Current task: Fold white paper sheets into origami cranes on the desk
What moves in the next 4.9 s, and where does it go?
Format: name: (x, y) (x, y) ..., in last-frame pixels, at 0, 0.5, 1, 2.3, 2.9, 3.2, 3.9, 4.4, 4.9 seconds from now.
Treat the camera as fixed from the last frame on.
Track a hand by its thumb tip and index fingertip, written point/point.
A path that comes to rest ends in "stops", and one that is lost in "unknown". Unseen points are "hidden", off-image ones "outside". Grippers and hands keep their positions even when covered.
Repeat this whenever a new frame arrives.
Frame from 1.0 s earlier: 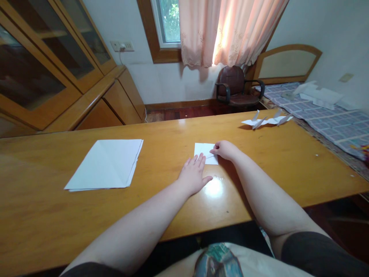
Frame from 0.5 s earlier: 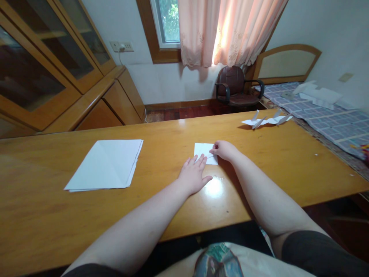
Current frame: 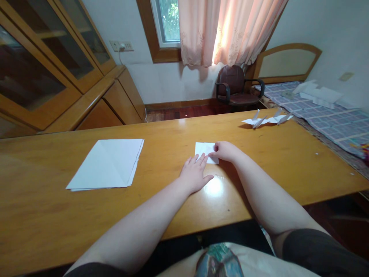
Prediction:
small folded white paper: (206, 152) (207, 152) (206, 152) (200, 155) (200, 155) (200, 154) (200, 155) (199, 154) (197, 154)
left hand: (213, 176)/(208, 157) (214, 176)/(208, 157) (211, 172)/(206, 158) (201, 165)/(203, 163) (201, 166)/(204, 163) (203, 167)/(204, 163) (203, 166)/(202, 162) (201, 165)/(202, 163) (207, 179)/(204, 170)
right hand: (209, 155)/(215, 153) (214, 156)/(219, 153) (216, 154)/(219, 151) (206, 166)/(209, 166) (205, 169)/(208, 167) (203, 169)/(207, 166) (204, 168)/(208, 164) (204, 164)/(208, 161) (204, 163)/(207, 160)

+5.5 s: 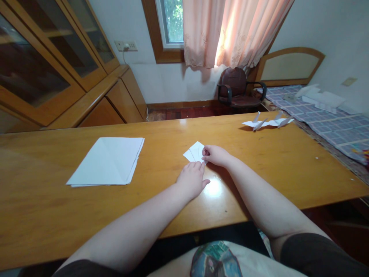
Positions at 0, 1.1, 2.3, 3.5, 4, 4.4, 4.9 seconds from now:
left hand: (210, 181)/(205, 164) (208, 180)/(204, 166) (199, 165)/(201, 159) (194, 161)/(195, 152) (195, 160)/(195, 152) (184, 152)/(186, 148) (187, 155)/(185, 146)
right hand: (204, 159)/(205, 156) (204, 162)/(205, 157) (208, 146)/(208, 146) (205, 159)/(201, 162) (206, 159)/(203, 161) (200, 160)/(198, 161) (195, 167)/(195, 161)

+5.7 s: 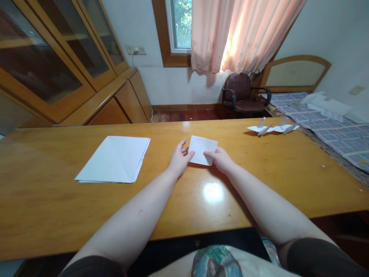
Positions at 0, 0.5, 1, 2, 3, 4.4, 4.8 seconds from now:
small folded white paper: (202, 151) (201, 163) (201, 164) (201, 157) (199, 153) stops
left hand: (194, 152)/(188, 141) (192, 158)/(194, 148) (197, 162)/(196, 160) (196, 164)/(200, 159) (198, 163)/(196, 165) (215, 182)/(209, 162) (215, 182)/(208, 162)
right hand: (204, 153)/(201, 150) (206, 157)/(209, 157) (203, 160)/(197, 158) (207, 160)/(210, 159) (206, 159)/(205, 161) (206, 155)/(208, 157) (206, 154)/(209, 157)

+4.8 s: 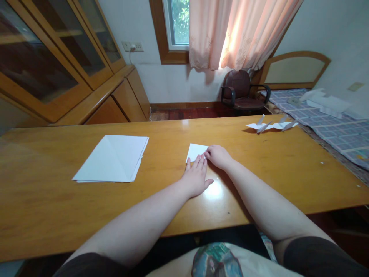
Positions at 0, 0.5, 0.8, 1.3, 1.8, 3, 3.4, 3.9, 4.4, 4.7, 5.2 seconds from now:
left hand: (214, 180)/(207, 160) (213, 180)/(205, 157) (212, 180)/(199, 157) (210, 183)/(196, 165) (208, 180)/(195, 162) (209, 179)/(201, 163) (210, 178)/(199, 162) (210, 178)/(199, 160) (211, 179)/(203, 157) unknown

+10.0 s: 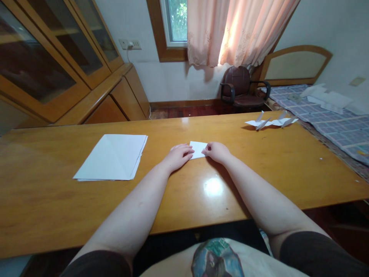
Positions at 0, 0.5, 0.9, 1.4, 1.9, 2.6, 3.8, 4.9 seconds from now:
left hand: (192, 155)/(195, 153) (192, 157)/(195, 152) (193, 158)/(195, 151) (191, 155)/(195, 151) (192, 158)/(195, 151) (190, 156)/(196, 150) (201, 171)/(200, 159) (197, 167)/(198, 159)

